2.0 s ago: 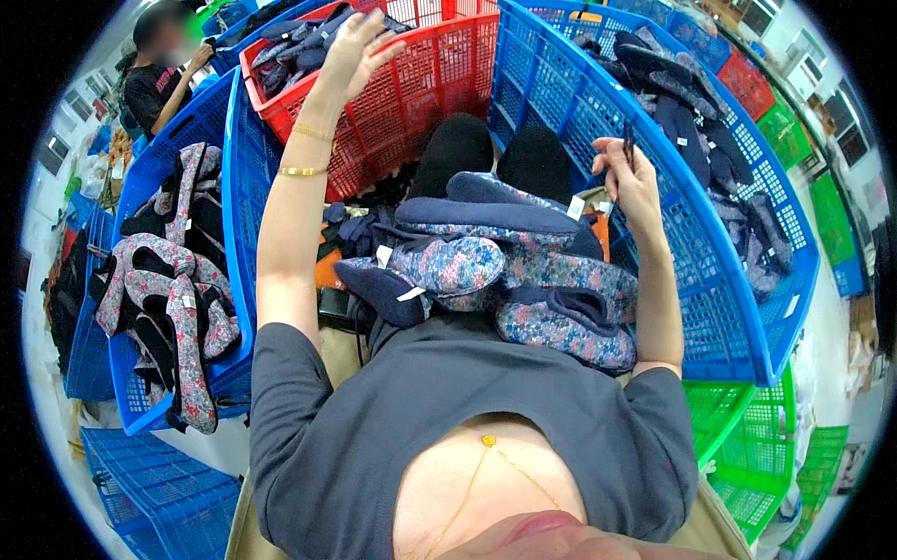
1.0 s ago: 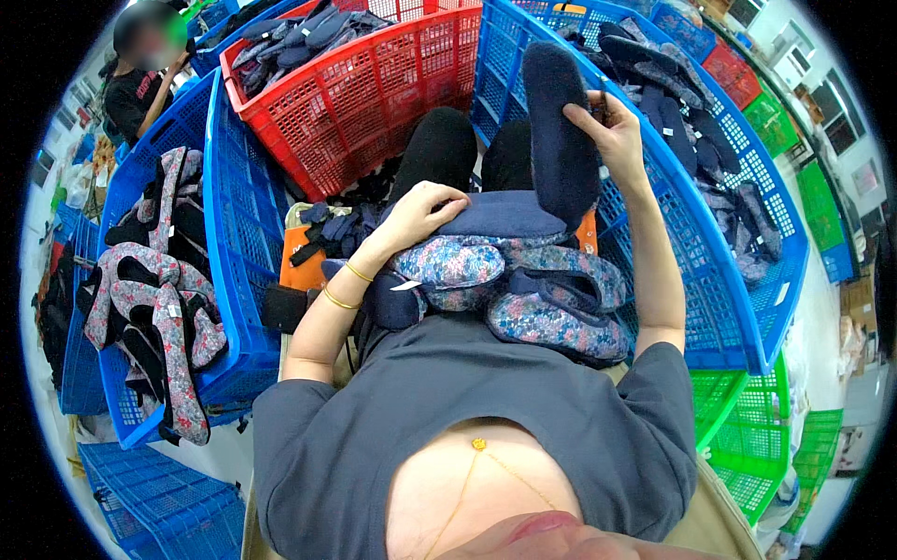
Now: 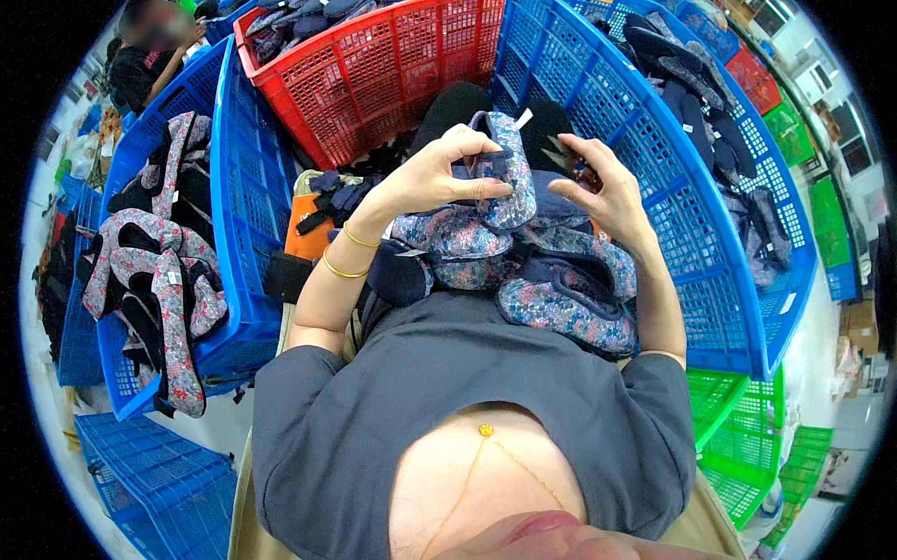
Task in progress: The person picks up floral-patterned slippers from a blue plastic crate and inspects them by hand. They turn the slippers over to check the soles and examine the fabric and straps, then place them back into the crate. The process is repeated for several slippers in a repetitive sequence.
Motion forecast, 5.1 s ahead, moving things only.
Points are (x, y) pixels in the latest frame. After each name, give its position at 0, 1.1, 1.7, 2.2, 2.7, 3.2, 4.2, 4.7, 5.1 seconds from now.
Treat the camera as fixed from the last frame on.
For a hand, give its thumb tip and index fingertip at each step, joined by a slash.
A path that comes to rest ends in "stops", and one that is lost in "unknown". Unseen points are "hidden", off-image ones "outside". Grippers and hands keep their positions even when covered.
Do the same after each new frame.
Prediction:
small black thread snips: (577, 168) (595, 238) (552, 230) (537, 235) (542, 182) (532, 181) (551, 184) (522, 171) (532, 174)
left hand: (498, 197)/(498, 165) (513, 208)/(517, 170) (501, 202)/(511, 156) (498, 203)/(506, 156) (510, 206)/(514, 176) (516, 211)/(523, 173) (505, 210)/(509, 178) stops
right hand: (562, 179)/(561, 144) (564, 275)/(569, 227) (555, 243)/(558, 218) (534, 249)/(536, 225) (550, 203)/(557, 173) (542, 199)/(549, 175) (544, 201)/(548, 182) (529, 188)/(534, 176) (528, 190)/(533, 172)

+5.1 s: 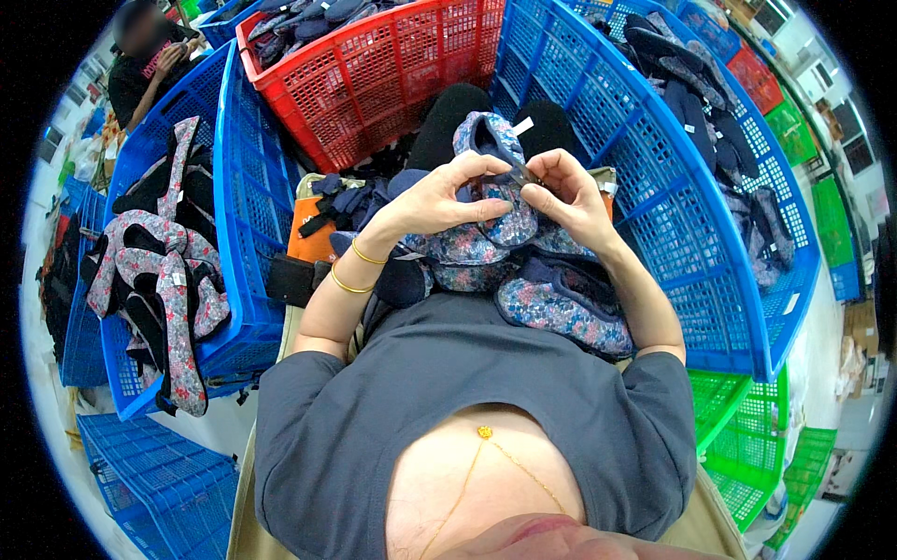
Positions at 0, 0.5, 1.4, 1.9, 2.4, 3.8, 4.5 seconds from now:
blue floral slipper with navy sole: (499, 176) (507, 138) (528, 74) (514, 81) (517, 89) (471, 88) (429, 30)
small black thread snips: (530, 175) (550, 154) (583, 122) (565, 91) hidden hidden (545, 113)
left hand: (502, 212)/(510, 179) (497, 179)/(498, 146) (520, 86)/(523, 59) (497, 90)/(504, 67) (504, 98)/(509, 76) (467, 112)/(483, 80) (375, 2)/outside
right hand: (526, 190)/(531, 173) (558, 150)/(551, 142) (539, 124)/(553, 94) (559, 97)/(567, 75) (550, 64)/(557, 64) (576, 99)/(586, 102) (509, 133)/(494, 117)

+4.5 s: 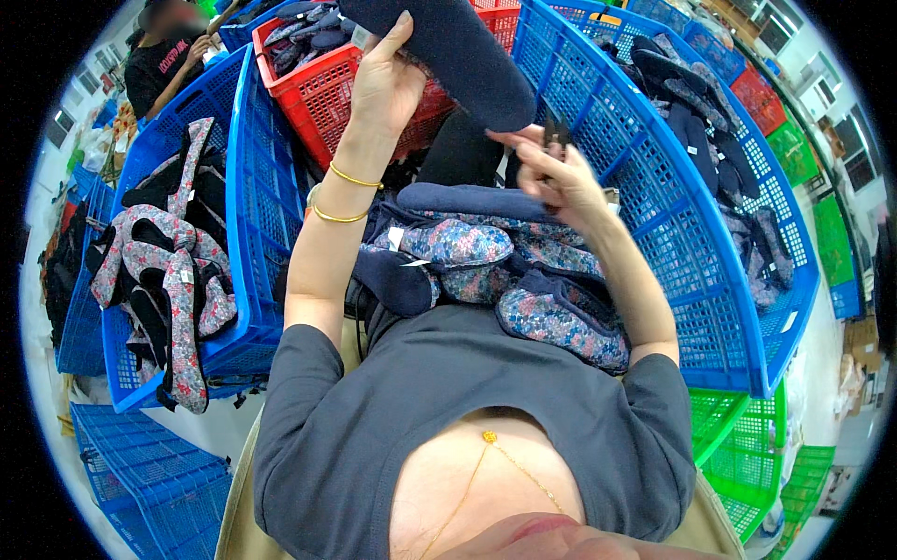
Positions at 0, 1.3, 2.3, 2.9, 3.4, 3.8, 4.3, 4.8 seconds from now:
blue floral slipper with navy sole: (479, 204) (479, 204) (479, 204) (511, 204) (518, 159) (541, 155) (505, 89) (492, 95)
small black thread snips: (555, 134) (536, 89) (622, 157) (621, 165) (620, 171) (663, 159) (580, 141) (532, 156)
left hand: (399, 19)/outside (411, 30)/(411, 28) outside (600, 406)/(599, 390) (409, 122)/(409, 84) (448, 150)/(472, 140) (465, 132)/(486, 126) (468, 147)/(485, 132)
right hand: (521, 153)/(506, 136) (540, 107)/(548, 85) (608, 156)/(618, 146) (574, 246)/(559, 197) (590, 171)/(588, 158) (631, 155)/(627, 138) (575, 154)/(586, 124) (534, 175)/(545, 147)

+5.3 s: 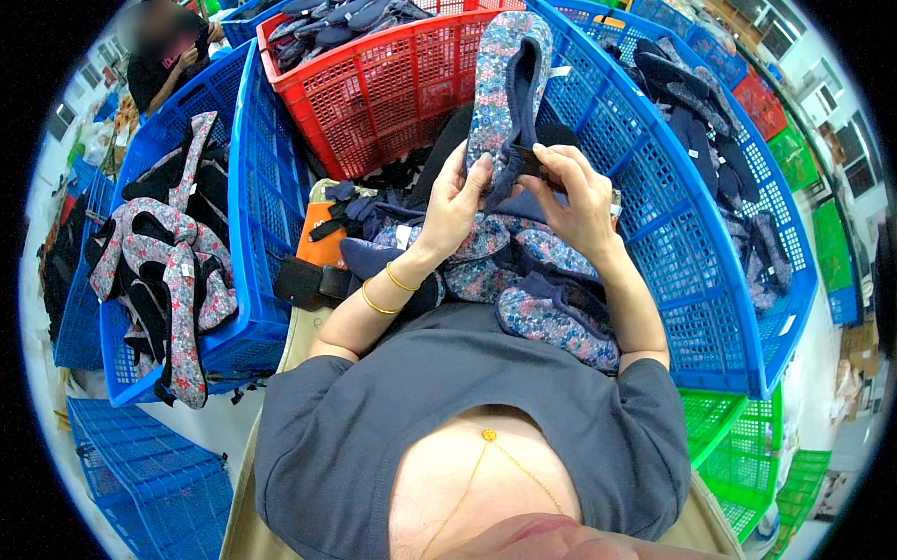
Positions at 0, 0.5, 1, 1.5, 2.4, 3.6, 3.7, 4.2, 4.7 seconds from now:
blue floral slipper with navy sole: (509, 98) (510, 100) (504, 105) (504, 108) (531, 109) (507, 104) (498, 99) (508, 99) (518, 118)
small black thread snips: (526, 158) (524, 164) (522, 178) (546, 173) (510, 207) (489, 224) (522, 208) (515, 165) (511, 160)
left hand: (482, 156)/(494, 139) (487, 164)/(494, 144) (480, 159)/(490, 141) (473, 155)/(493, 142) (486, 167)/(497, 149) (476, 155)/(490, 136) (461, 137)/(486, 127) (466, 124)/(502, 114) (473, 134)/(504, 138)
right hand: (525, 181)/(537, 153) (524, 182)/(534, 159) (525, 192)/(535, 173) (533, 183)/(550, 153) (522, 226)/(526, 205) (507, 240)/(506, 223) (524, 217)/(533, 191) (522, 180)/(529, 160) (517, 174)/(524, 151)

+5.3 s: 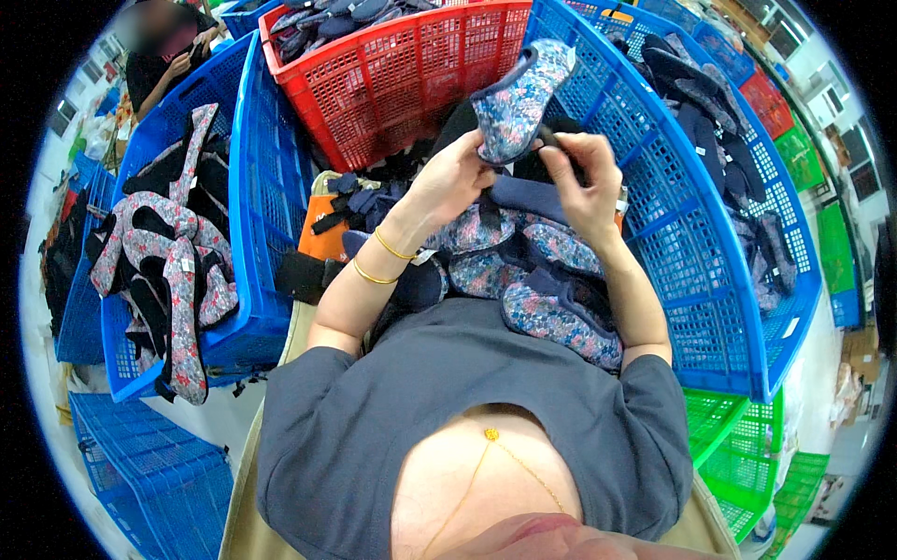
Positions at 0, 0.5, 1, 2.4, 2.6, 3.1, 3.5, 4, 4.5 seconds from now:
blue floral slipper with navy sole: (521, 101) (551, 101) (547, 125) hidden hidden hidden hidden hidden hidden
blue floral slipper with navy sole: (530, 197) (530, 197) (530, 197) (527, 174) (532, 206) (563, 145) (572, 146) (528, 159) (535, 155)
small black thread snips: (552, 141) (649, 130) (652, 153) hidden (622, 174) (660, 161) (665, 147) (624, 131) (519, 173)
left hand: (480, 129)/(514, 129) (457, 124)/(482, 106) (475, 160)/(473, 123) (453, 151)/(455, 132) (471, 171)/(468, 159) (470, 127)/(488, 125) (502, 168)/(513, 141) (480, 170)/(482, 160) (482, 182)/(480, 161)
right hand: (543, 154)/(558, 140) (643, 108)/(616, 107) (614, 135)/(612, 120) (596, 182)/(592, 173) (605, 169)/(594, 174) (641, 150)/(634, 158) (649, 134)/(638, 139) (601, 121)/(604, 122) (502, 188)/(494, 168)

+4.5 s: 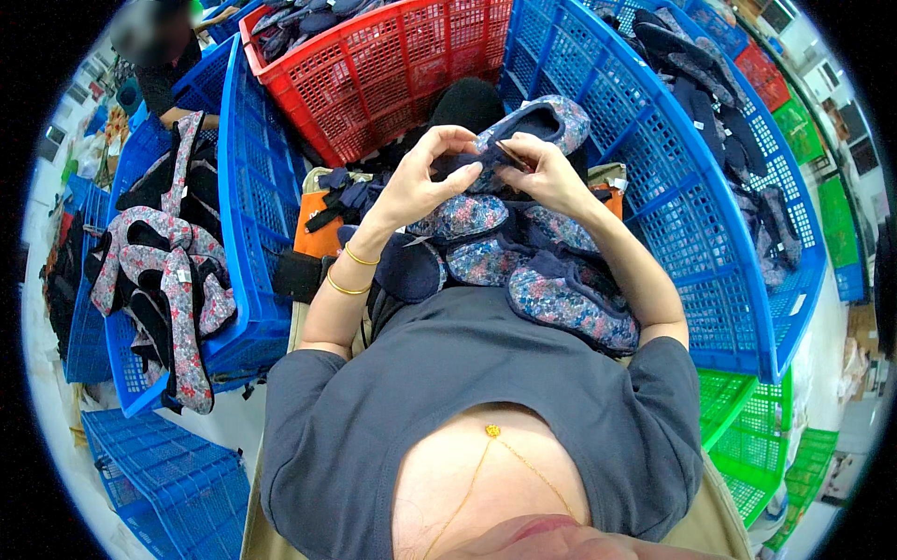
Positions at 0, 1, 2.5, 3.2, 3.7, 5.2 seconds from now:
blue floral slipper with navy sole: (530, 136) (493, 163) (497, 165) (497, 172) stops
small black thread snips: (514, 155) (503, 169) (494, 168) (561, 158) (550, 151) hidden
left hand: (476, 167)/(472, 146) (482, 181)/(490, 187) (490, 200)/(488, 198) (469, 159)/(478, 140) (507, 178)/(510, 159) (504, 135)/(507, 135)
right hand: (498, 172)/(488, 152) (511, 185)/(513, 153) (512, 184)/(512, 166) (551, 170)/(559, 150) (553, 163)/(555, 155) (518, 155)/(529, 152)

